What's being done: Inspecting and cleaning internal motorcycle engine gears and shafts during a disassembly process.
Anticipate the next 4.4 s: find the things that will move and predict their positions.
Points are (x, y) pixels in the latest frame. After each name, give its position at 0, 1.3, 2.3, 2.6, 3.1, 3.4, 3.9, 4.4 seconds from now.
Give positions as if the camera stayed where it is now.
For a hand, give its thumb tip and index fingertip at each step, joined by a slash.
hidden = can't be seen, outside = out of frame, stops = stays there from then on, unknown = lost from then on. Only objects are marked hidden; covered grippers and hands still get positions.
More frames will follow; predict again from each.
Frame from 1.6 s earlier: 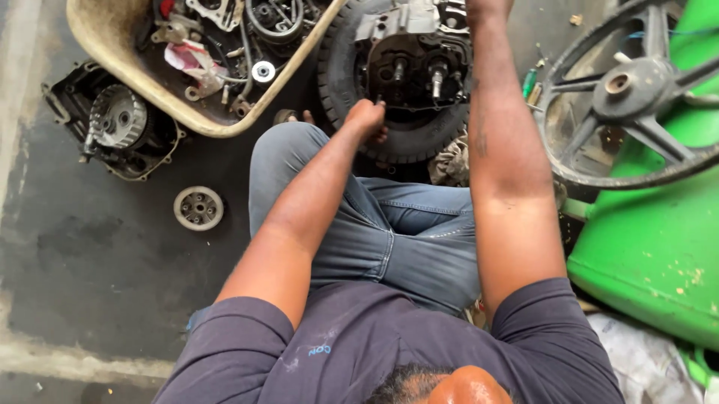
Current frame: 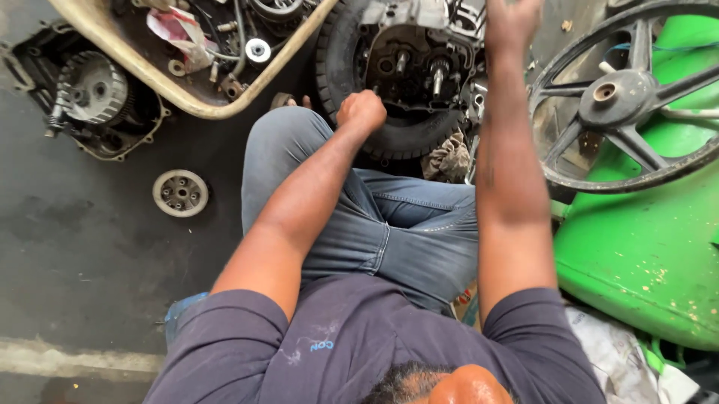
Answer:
dirty beige cloth rag: (447, 160) (417, 156) (485, 151) (398, 154) (435, 149) (454, 164) (417, 184) (403, 140)
left hand: (376, 102)/(372, 105) (432, 146)/(435, 140) (413, 178)/(464, 153) (449, 202)/(459, 153) (445, 188)/(458, 176) (443, 186)/(443, 164) (394, 145)/(437, 139) (434, 165)/(446, 154)

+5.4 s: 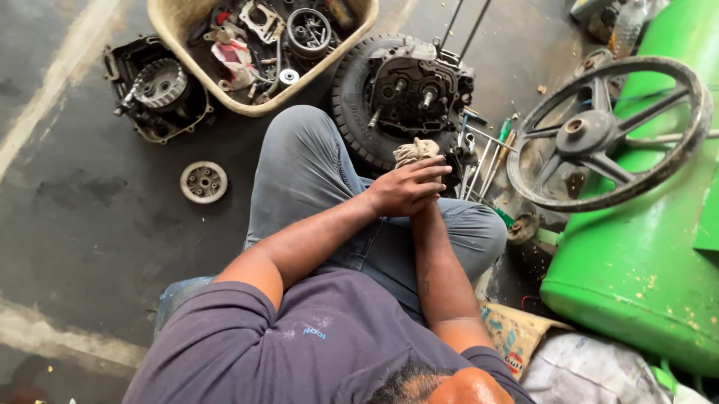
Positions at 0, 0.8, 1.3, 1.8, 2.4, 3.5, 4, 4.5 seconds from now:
dirty beige cloth rag: (417, 154) (418, 150) (398, 156) (379, 147) (432, 152) (383, 172) (412, 161) (395, 150)
left hand: (435, 199)/(444, 187) (415, 172)/(417, 151) (398, 157)/(401, 146) (388, 137)/(386, 134) (409, 173)/(429, 170) (407, 162)/(402, 138) (411, 172)/(413, 148) (395, 143)/(388, 143)
right hand: (432, 156)/(417, 151) (423, 157)/(410, 146) (396, 174)/(393, 165) (389, 177)/(394, 161) (454, 150)/(440, 149) (385, 174)/(375, 177) (425, 157)/(414, 143) (392, 179)/(380, 156)

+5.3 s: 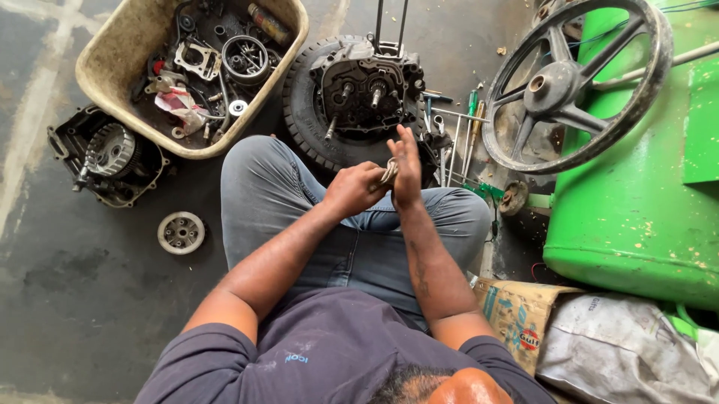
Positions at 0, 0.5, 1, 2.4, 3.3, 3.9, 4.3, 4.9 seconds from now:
dirty beige cloth rag: (388, 173) (382, 162) (335, 147) (359, 165) (339, 182) (366, 160) (351, 167) (332, 170)
left hand: (386, 190)/(384, 181) (386, 169)/(384, 158) (330, 128)/(339, 135) (364, 158)/(365, 160) (319, 136)/(375, 136) (364, 180)/(389, 142) (361, 154)/(355, 137) (315, 137)/(347, 128)
right hand: (405, 142)/(405, 126) (412, 146)/(357, 133) (366, 173)/(358, 187) (392, 148)/(392, 134) (330, 191)/(339, 179) (387, 143)/(368, 142) (348, 171)/(343, 173) (326, 192)/(325, 177)

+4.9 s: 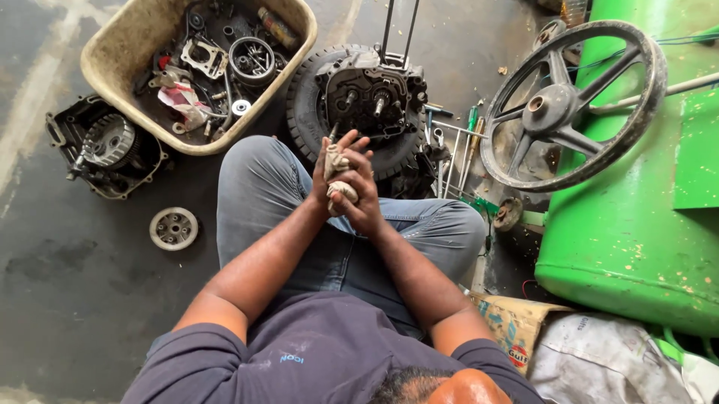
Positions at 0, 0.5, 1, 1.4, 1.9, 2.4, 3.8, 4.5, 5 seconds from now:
dirty beige cloth rag: (338, 174) (329, 195) (374, 168) (386, 160) (363, 171) (331, 162) (370, 158) (360, 160) (350, 169)
left hand: (320, 140)/(352, 133) (316, 140)/(364, 132) (346, 149)/(394, 158) (367, 167)/(389, 176) (366, 158)/(364, 147) (379, 174)/(376, 143) (365, 148)/(377, 159) (343, 146)/(385, 161) (358, 148)/(367, 157)
right hand: (331, 196)/(330, 181) (326, 196)/(337, 186) (390, 155)/(388, 163) (409, 144)/(379, 147) (382, 145)/(364, 148) (349, 169)/(342, 168) (369, 159)/(360, 162) (364, 158)/(363, 154) (369, 152)/(344, 152)

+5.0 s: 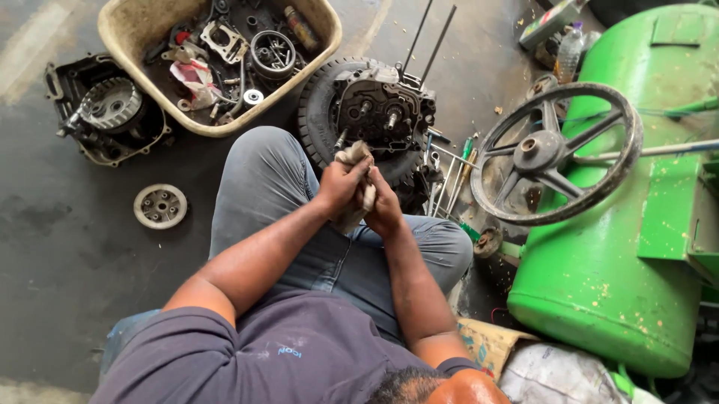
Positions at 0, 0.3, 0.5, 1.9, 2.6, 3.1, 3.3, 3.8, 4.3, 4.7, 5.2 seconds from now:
dirty beige cloth rag: (357, 180) (356, 170) (340, 173) (380, 166) (387, 191) (374, 166) (350, 153) (382, 161) (331, 173) (364, 162) (386, 171)
left hand: (370, 161)/(373, 171) (384, 178)/(384, 150) (392, 194)/(393, 163) (375, 153)/(386, 166) (389, 199)/(392, 189) (384, 165)/(384, 153) (353, 137)/(350, 130) (361, 155)/(397, 169) (388, 183)/(388, 148) (394, 191)/(397, 174) (388, 173)/(384, 148)
right hand: (379, 166)/(356, 162) (380, 171)/(362, 163) (357, 179)/(350, 179) (383, 164)/(372, 167) (418, 157)/(417, 145) (404, 169)/(358, 151) (363, 182)/(345, 165) (391, 164)/(389, 161) (354, 174)/(344, 167) (386, 161)/(373, 158) (406, 154)/(387, 153)

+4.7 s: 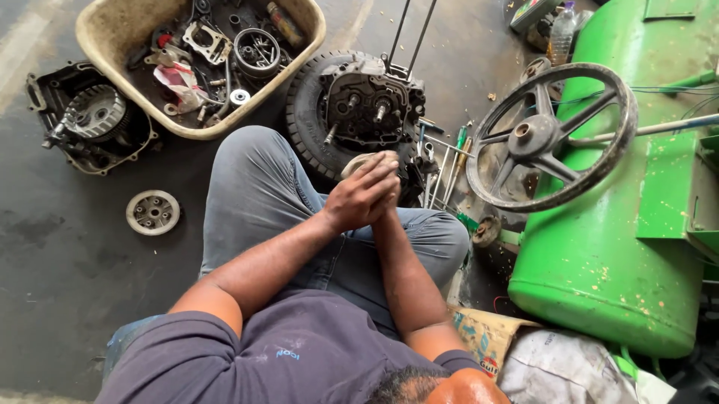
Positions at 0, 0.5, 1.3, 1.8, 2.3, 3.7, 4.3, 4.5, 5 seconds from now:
dirty beige cloth rag: (362, 166) (384, 174) (373, 172) (352, 192) (348, 180) (359, 193) (352, 181) (371, 178) (403, 178)
left hand: (392, 195)/(395, 178) (386, 177)/(381, 152) (431, 88)/(415, 62) (379, 147)/(374, 137) (348, 137)/(390, 152) (363, 157)/(360, 152) (350, 146)/(369, 144) (354, 153)/(389, 165) (380, 176)/(396, 181)
right hand: (384, 164)/(372, 161) (404, 157)/(385, 157) (389, 155)/(378, 154) (354, 176)/(349, 171) (353, 172)/(358, 174) (363, 174)/(354, 169) (348, 190)/(356, 180) (361, 175)/(372, 181) (421, 161)/(394, 161)

